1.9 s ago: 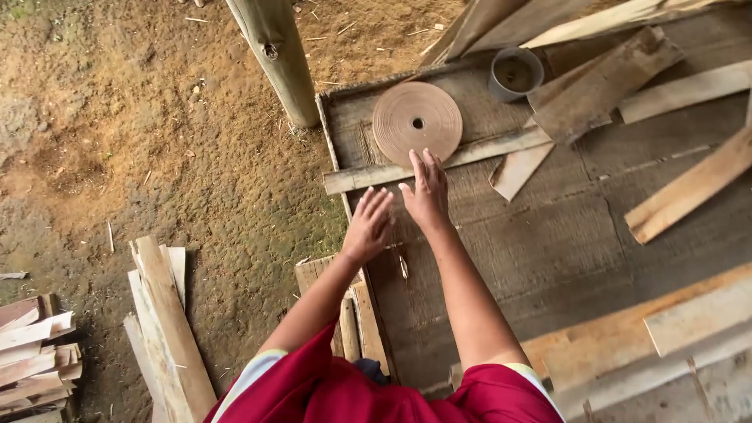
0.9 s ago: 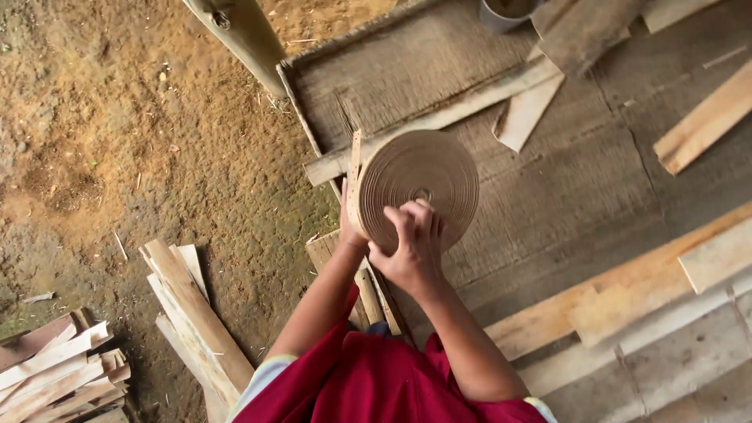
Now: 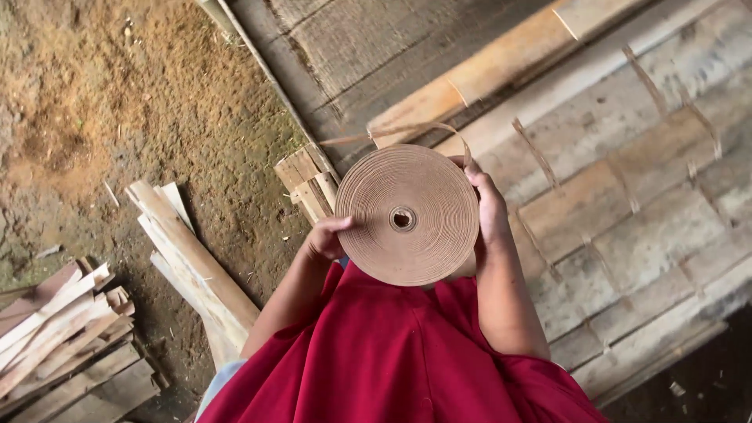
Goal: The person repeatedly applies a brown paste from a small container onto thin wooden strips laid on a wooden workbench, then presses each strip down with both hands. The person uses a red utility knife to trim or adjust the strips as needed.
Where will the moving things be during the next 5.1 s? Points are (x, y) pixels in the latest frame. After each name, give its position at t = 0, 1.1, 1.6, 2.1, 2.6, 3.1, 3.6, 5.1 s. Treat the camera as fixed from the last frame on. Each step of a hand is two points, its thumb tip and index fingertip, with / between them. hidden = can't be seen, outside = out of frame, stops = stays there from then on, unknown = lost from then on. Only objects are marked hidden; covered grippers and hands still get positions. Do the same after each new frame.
large roll of brown paper tape: (407, 216) outside outside outside outside outside outside outside
left hand: (352, 219)/(373, 215) outside outside outside outside outside outside outside
right hand: (465, 167)/(445, 157) outside outside outside outside outside outside outside

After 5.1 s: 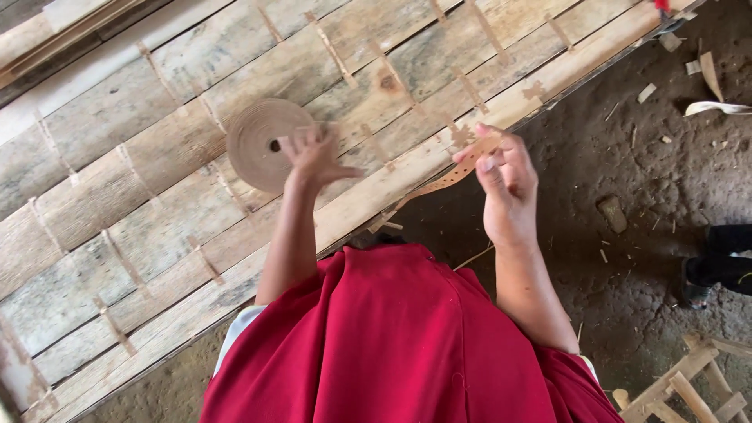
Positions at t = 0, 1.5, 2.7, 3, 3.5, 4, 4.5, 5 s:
perforated brown tape strip: (452, 175) outside outside outside outside outside outside outside
left hand: (365, 178)/(337, 127) outside outside outside outside outside outside outside
right hand: (484, 157)/(479, 126) outside outside outside outside outside outside outside

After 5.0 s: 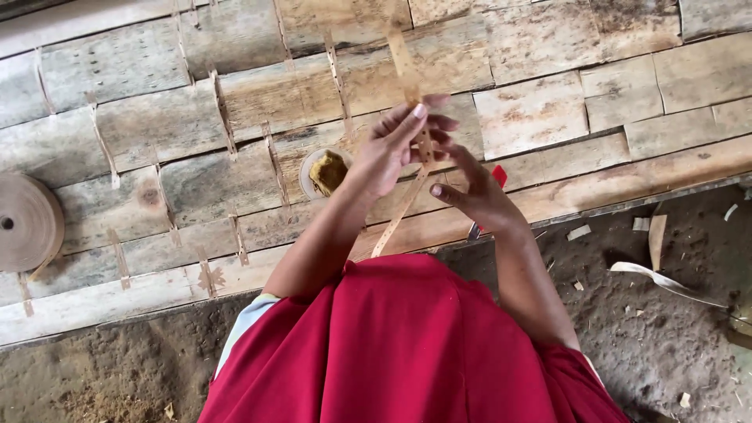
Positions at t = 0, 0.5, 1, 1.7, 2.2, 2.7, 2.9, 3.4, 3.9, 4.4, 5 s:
perforated brown tape strip: (423, 153) (443, 166) (419, 190) (428, 187) (400, 173) (398, 168) (398, 168) (397, 168) (398, 175) (400, 181) (401, 184)
left hand: (420, 110)/(443, 97) (434, 118)/(443, 110) (392, 119)/(392, 119) (397, 124)/(394, 118) (378, 116)/(377, 112) (380, 104)/(378, 101) (380, 103)/(378, 100) (377, 116)/(387, 107) (386, 117)/(387, 98) (389, 124)/(387, 100) (388, 140)/(392, 110)
right hand: (425, 191)/(433, 144) (454, 217)/(445, 225) (435, 240)/(440, 248) (419, 171)/(419, 177) (394, 169)/(394, 175) (394, 167)/(395, 170) (394, 167)/(394, 169) (393, 165)/(394, 168) (395, 172)/(394, 177) (394, 180)/(394, 191) (392, 180)/(393, 190)

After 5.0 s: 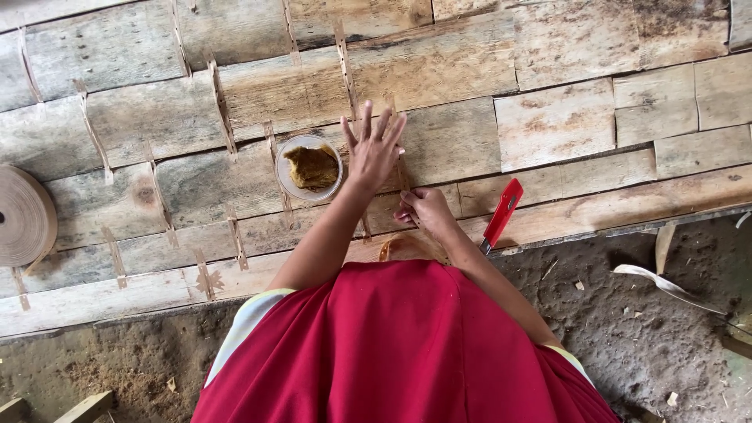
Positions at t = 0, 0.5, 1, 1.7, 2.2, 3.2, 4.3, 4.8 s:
perforated brown tape strip: (409, 197) (410, 208) (415, 222) (419, 238) (428, 237) (445, 249) (418, 203) (416, 195)
left hand: (398, 149)/(403, 117) (408, 168)/(410, 140) (413, 186)/(410, 153) (412, 202)/(409, 154) stops
right hand: (400, 192)/(400, 203) (401, 191)/(402, 204) (399, 201)/(399, 208) (403, 208)/(403, 217) (405, 222)/(412, 209) (392, 215)/(399, 205) (388, 115)/(426, 75) (386, 88)/(428, 53)

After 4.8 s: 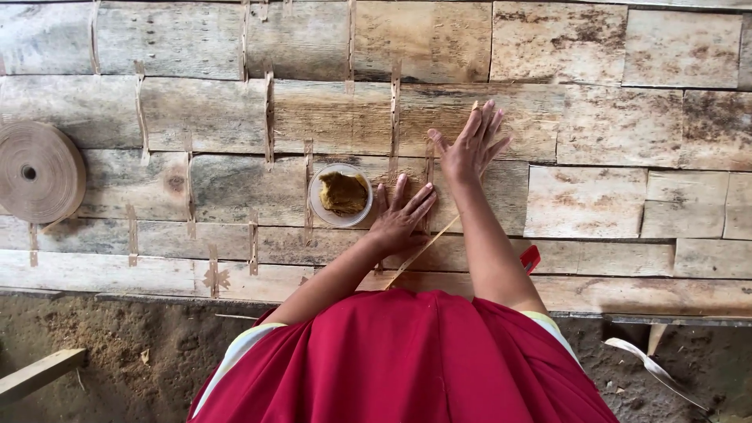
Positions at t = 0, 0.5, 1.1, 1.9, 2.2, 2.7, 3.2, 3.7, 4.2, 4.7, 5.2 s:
perforated brown tape strip: (435, 239) (439, 252) (469, 265) (411, 249) (364, 227) (318, 206) (320, 203) (289, 232) (472, 311) (595, 355) (534, 333)
red utility knife: (528, 261) (528, 261) (528, 261) (528, 261) (528, 261) (528, 261) (528, 261) (528, 261) (528, 261) (519, 261) (408, 251)
left hand: (426, 243)/(434, 195) (428, 244)/(427, 186) (425, 256)/(430, 187) (418, 259)/(425, 243) (339, 253)/(346, 257) (309, 220)/(313, 230) (312, 213)/(317, 223) (255, 253)/(276, 249) (490, 319)/(505, 265) (530, 281)/(515, 254) (417, 254)/(413, 234)
right hand: (428, 132)/(476, 108) (426, 187)/(463, 143) (426, 237)/(454, 198) (433, 223)/(441, 193) (436, 170)/(430, 164) (426, 145)/(442, 132) (325, 230)/(320, 197) (332, 224)/(333, 180) (556, 240)/(531, 225) (690, 301)/(671, 290) (563, 292)/(548, 285)

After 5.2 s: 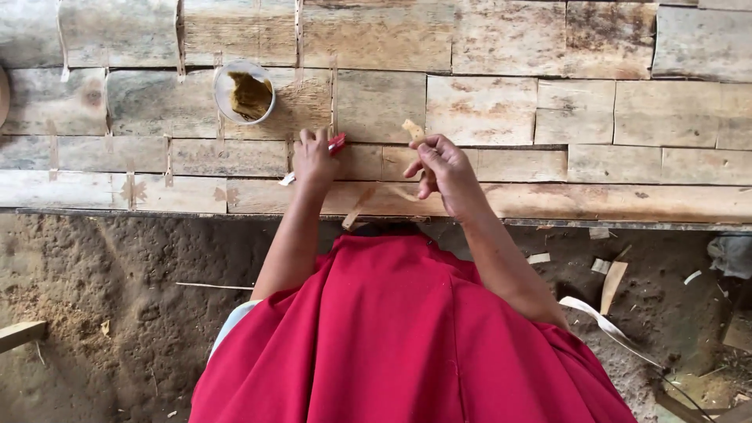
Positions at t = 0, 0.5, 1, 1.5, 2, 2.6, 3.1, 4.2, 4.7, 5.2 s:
perforated brown tape strip: (402, 192) (418, 157) (446, 132) (429, 118) (428, 123) (428, 125) (427, 131) (425, 144) (426, 145) (424, 152)
left hand: (328, 162)/(323, 141) (400, 96)/(398, 91) (449, 65)/(447, 58) (431, 54)/(433, 50) (429, 59)/(430, 53) (431, 81)/(438, 62) (430, 85)/(438, 64) (433, 103)/(443, 60) (433, 124)/(433, 90) (430, 131)/(435, 105)
right hand: (421, 145)/(413, 145) (421, 167)/(415, 167) (447, 148)/(442, 149) (425, 129)/(421, 136) (423, 131)/(420, 136) (425, 129)/(421, 135) (426, 132)/(425, 137) (421, 149)/(417, 161) stops

